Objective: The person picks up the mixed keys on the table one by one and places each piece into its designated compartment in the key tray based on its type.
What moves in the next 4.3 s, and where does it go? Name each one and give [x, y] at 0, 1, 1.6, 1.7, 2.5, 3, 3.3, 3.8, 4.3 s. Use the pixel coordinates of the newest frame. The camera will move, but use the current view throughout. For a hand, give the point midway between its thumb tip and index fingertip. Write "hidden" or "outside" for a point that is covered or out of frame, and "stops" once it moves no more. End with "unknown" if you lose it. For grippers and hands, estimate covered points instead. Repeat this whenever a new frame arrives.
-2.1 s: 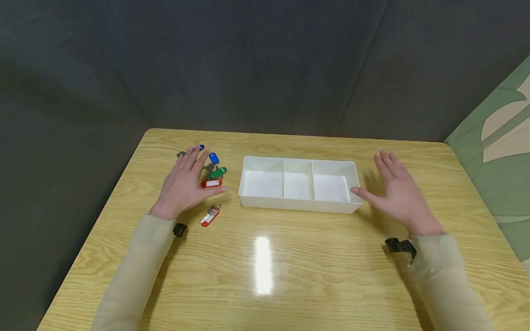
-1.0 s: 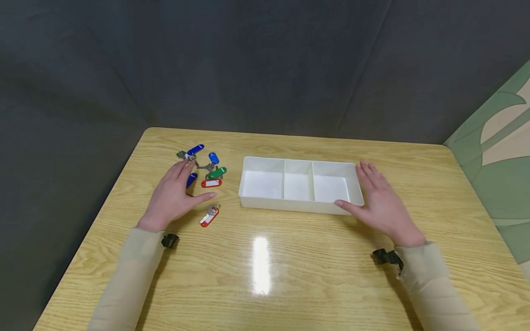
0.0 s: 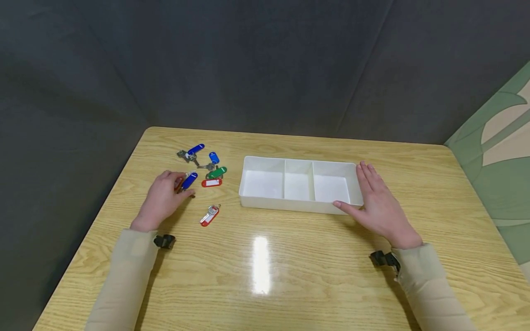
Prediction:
key with dark blue label tag: [188, 182] [190, 187] [191, 187] [191, 187] [192, 182] [191, 178] [193, 176] [202, 174] [209, 171]
left hand: [195, 183] [190, 194] [191, 193] [190, 194] [189, 187] [191, 178] [194, 175] [202, 172] [209, 169]

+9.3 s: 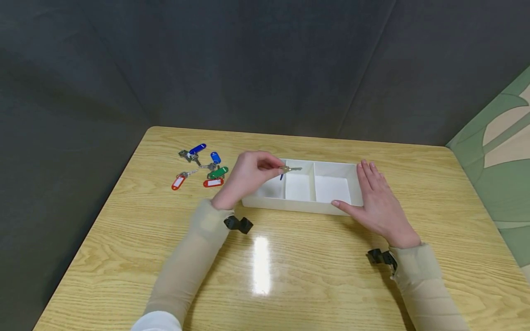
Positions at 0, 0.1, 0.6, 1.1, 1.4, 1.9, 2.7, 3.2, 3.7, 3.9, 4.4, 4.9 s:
key with dark blue label tag: [287, 171] [289, 171] [298, 169] [313, 163] [325, 165] [330, 182] stops
left hand: [290, 169] [292, 169] [301, 166] [316, 161] [329, 162] [335, 159] [331, 155] [322, 155] [307, 149] [300, 147] [286, 139] [275, 133]

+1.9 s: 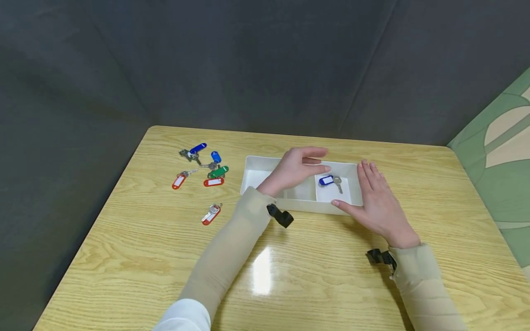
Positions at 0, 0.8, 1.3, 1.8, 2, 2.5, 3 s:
left hand: [335, 159] [331, 155] [322, 154] [308, 149] [301, 147] [286, 139] [275, 133]

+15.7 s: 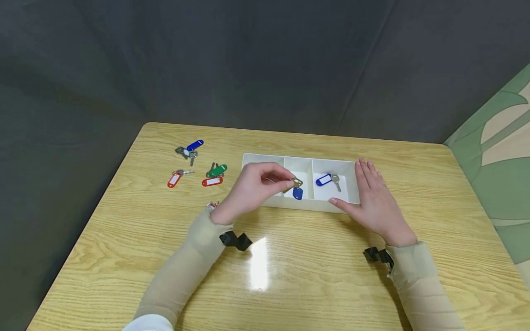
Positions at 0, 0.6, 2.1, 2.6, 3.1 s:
key with rounded blue fob: [296, 189] [307, 191] [332, 184] [333, 184] [329, 192]
left hand: [299, 182] [313, 184] [338, 175] [340, 176] [340, 167]

